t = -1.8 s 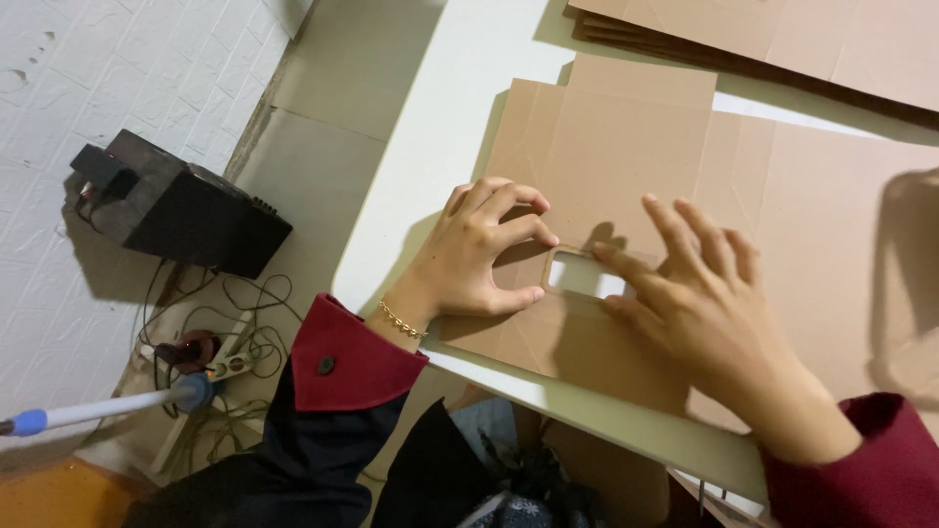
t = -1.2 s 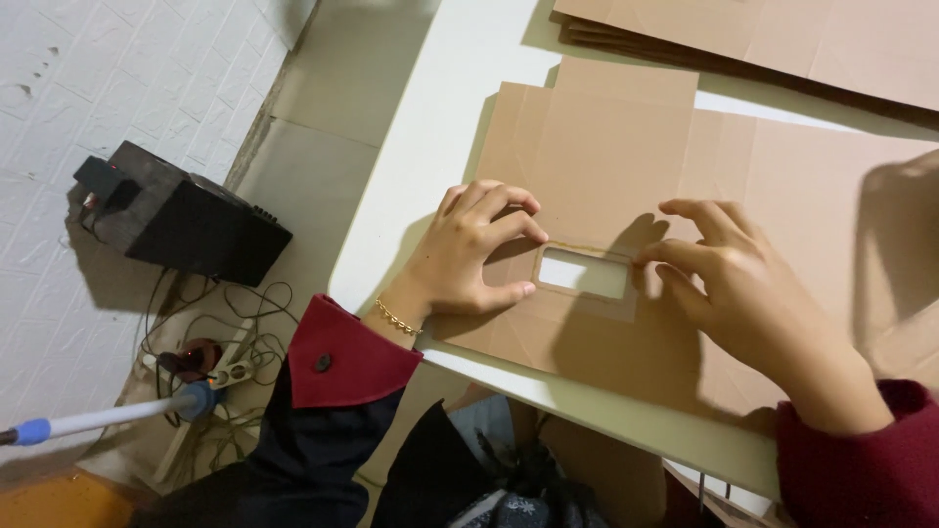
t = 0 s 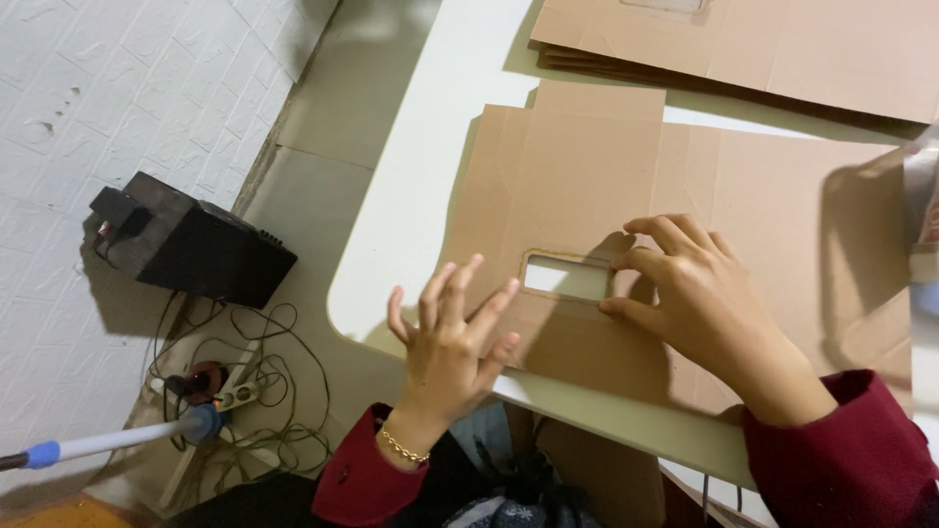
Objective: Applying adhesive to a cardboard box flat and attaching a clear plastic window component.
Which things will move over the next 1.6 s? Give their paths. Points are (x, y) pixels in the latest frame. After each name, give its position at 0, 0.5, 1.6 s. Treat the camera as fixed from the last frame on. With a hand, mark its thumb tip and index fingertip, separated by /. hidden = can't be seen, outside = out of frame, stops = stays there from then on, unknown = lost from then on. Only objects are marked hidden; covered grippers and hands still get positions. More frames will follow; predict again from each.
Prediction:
brown cardboard box flat with window cutout: (671, 261) (671, 261) (642, 264)
clear plastic window piece: (568, 279) (547, 275) (570, 286)
left hand: (519, 333)/(514, 283) (632, 355)/(594, 248) (447, 327)/(432, 287)
right hand: (605, 310)/(621, 281) (608, 306)/(608, 271) (799, 386)/(881, 352)

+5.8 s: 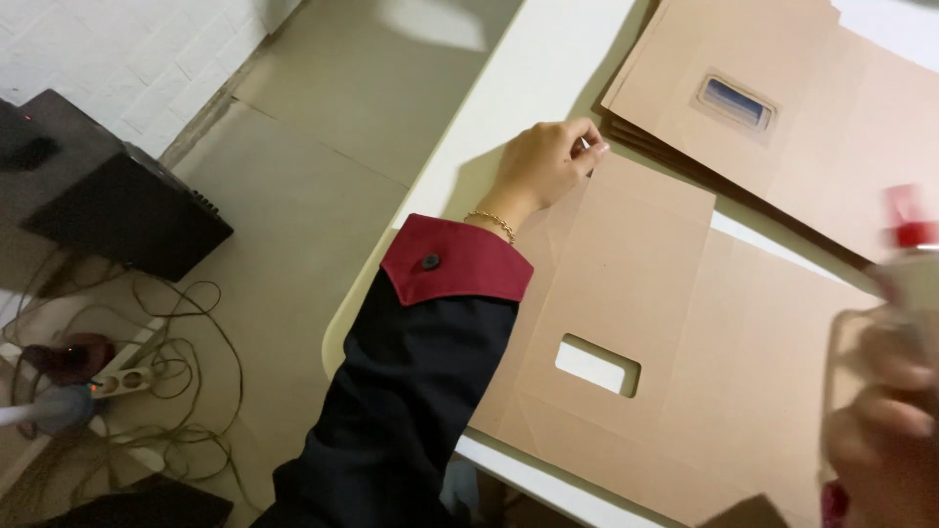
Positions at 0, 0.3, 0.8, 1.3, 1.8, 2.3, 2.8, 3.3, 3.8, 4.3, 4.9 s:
Castol glue tube with red nozzle: (918, 308) (765, 323) (772, 329) (687, 327) (715, 289) (687, 341) stops
left hand: (600, 149)/(596, 156) (597, 148)/(591, 161) (584, 123)/(588, 134) (584, 140)/(584, 148) (578, 143)/(580, 148) (576, 145)/(581, 151) (577, 145)/(579, 150) (576, 145)/(578, 151) (576, 146)/(581, 150) (578, 142)/(580, 152) (580, 141)/(550, 167)
right hand: outside/(862, 282) (727, 334)/(722, 288) (729, 320)/(716, 311) (632, 322)/(619, 315) (653, 294)/(652, 291) (625, 332)/(623, 317) (625, 328)/(621, 316) (626, 323)/(621, 314) stops

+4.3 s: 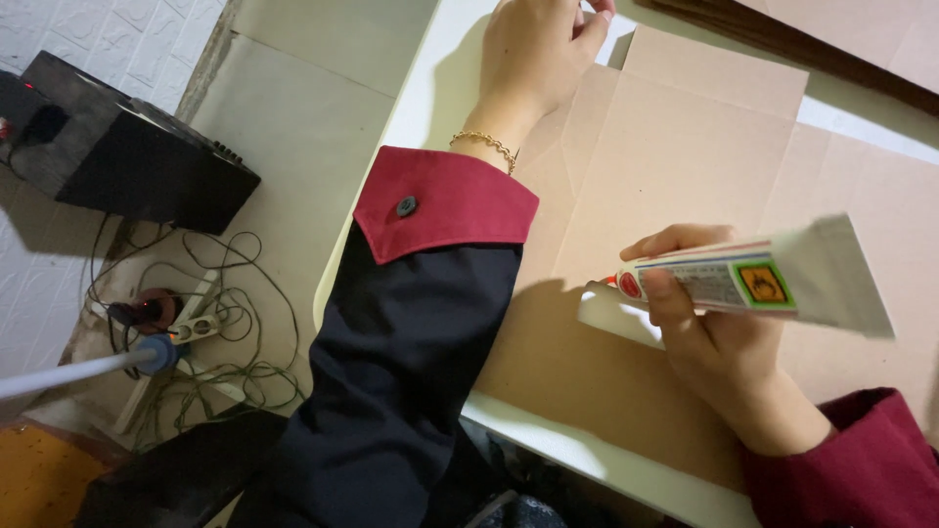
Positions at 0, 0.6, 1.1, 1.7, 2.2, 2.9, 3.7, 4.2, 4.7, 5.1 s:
Castol glue tube with red nozzle: (737, 280) (740, 281) (751, 279) (769, 289) (785, 294) (792, 307) (787, 288) (791, 292) (814, 300) (827, 304)
left hand: (597, 13)/(601, 29) (601, 12)/(561, 57) (600, 10)/(558, 61) (592, 18)/(596, 25) stops
right hand: (657, 270)/(651, 257) (658, 267)/(658, 258) (670, 266)/(666, 257) (684, 270)/(679, 264) (697, 277)/(687, 273) (693, 287)/(688, 267) (700, 275)/(694, 271) (704, 275)/(701, 278) (723, 277)/(717, 284) (734, 284)/(727, 285)

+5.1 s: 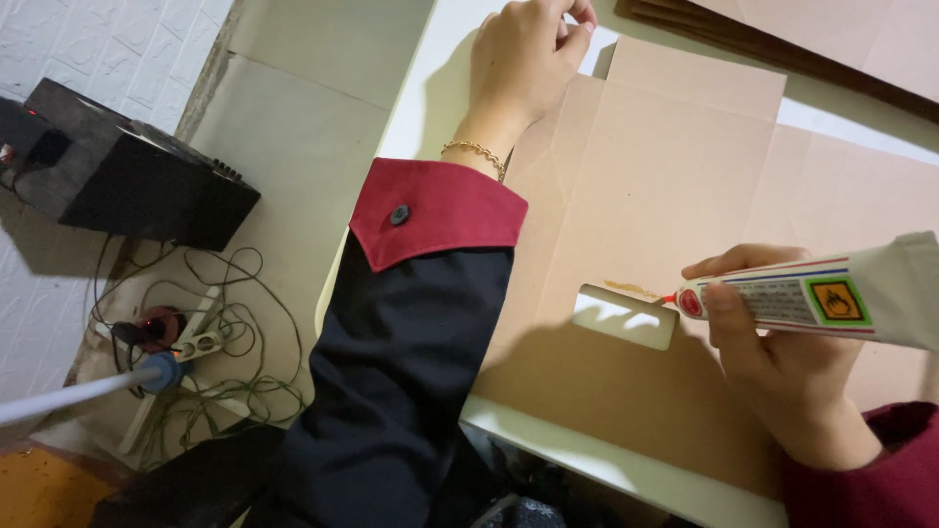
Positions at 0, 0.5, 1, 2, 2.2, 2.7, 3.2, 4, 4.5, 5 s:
Castol glue tube with red nozzle: (807, 296) (817, 305) (831, 312) (838, 332) (836, 334) (830, 345) (827, 362) (818, 381) (811, 392) (801, 401)
left hand: (575, 30)/(581, 39) (578, 27)/(583, 36) (577, 27)/(584, 37) (578, 30)/(582, 36) (577, 30)/(583, 40) (579, 28)/(580, 46) (584, 25)/(546, 65) stops
right hand: (717, 280)/(712, 281) (729, 284)/(727, 283) (740, 289)/(740, 288) (751, 307)/(752, 299) (758, 308)/(755, 302) (750, 322)/(753, 312) (744, 338)/(748, 322) (731, 357)/(733, 338) (723, 370)/(724, 344) (707, 372)/(700, 352)

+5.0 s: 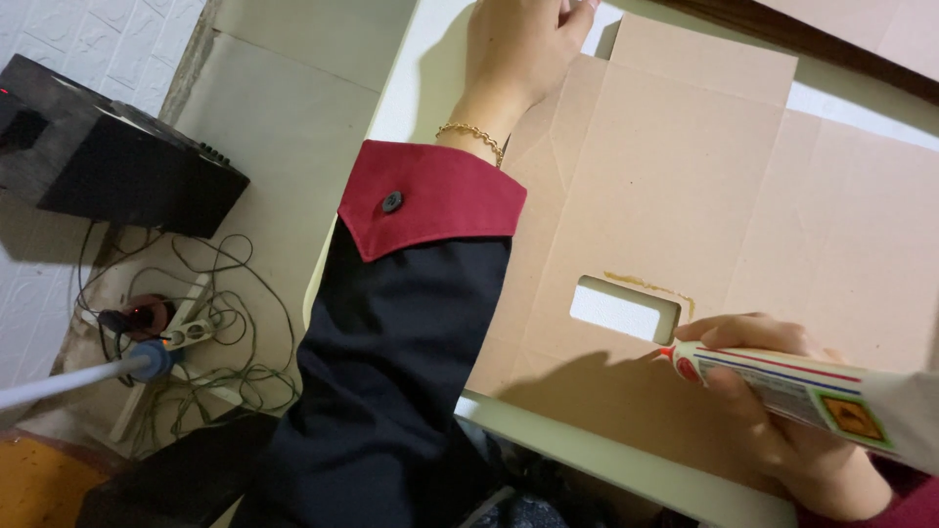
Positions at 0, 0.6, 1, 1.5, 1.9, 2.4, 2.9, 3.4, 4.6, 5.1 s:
Castol glue tube with red nozzle: (807, 396) (873, 291) (783, 259) (731, 274) (718, 276) (715, 280) (724, 283) (705, 270) (698, 269) (706, 276)
left hand: (586, 1)/(544, 39) (576, 4)/(580, 20) (580, 3)/(585, 11) (577, 2)/(582, 9) stops
right hand: (710, 365)/(703, 345) outside/(847, 275) (682, 249)/(671, 245) (646, 258)/(645, 250) (638, 263)/(637, 248) (631, 265)/(635, 248) (635, 267)/(636, 249) (635, 264)/(633, 252) (627, 264)/(626, 253) (627, 262)/(626, 251)

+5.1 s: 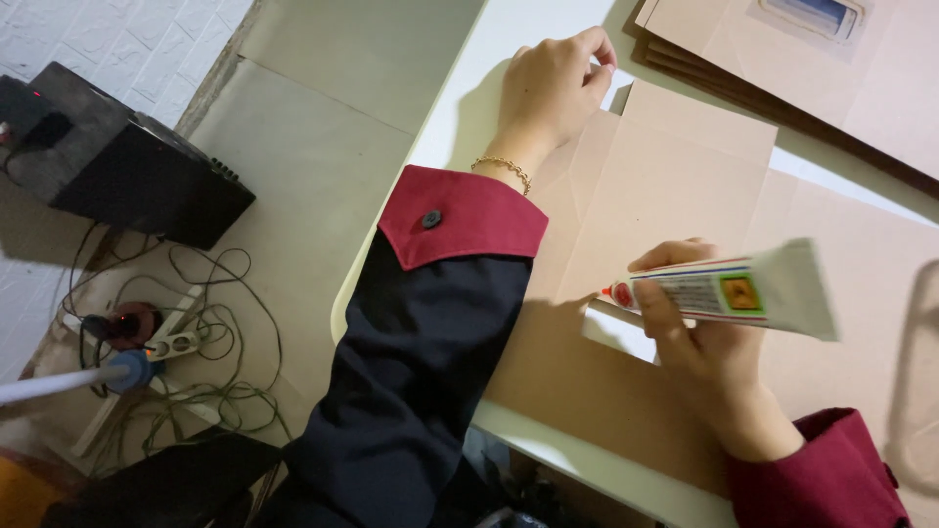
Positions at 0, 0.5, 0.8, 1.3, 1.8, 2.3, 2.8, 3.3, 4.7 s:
Castol glue tube with red nozzle: (716, 293) (812, 236) (860, 222) (828, 264) (782, 220) (791, 208) (752, 262) (712, 297) (700, 291)
right hand: (649, 279)/(646, 270) (780, 241)/(765, 210) (906, 218)/(847, 212) (794, 266)/(824, 243) (773, 242)/(757, 189) (795, 230)/(759, 203) (685, 279)/(690, 255) (665, 299)/(654, 279) (654, 297)/(643, 282)

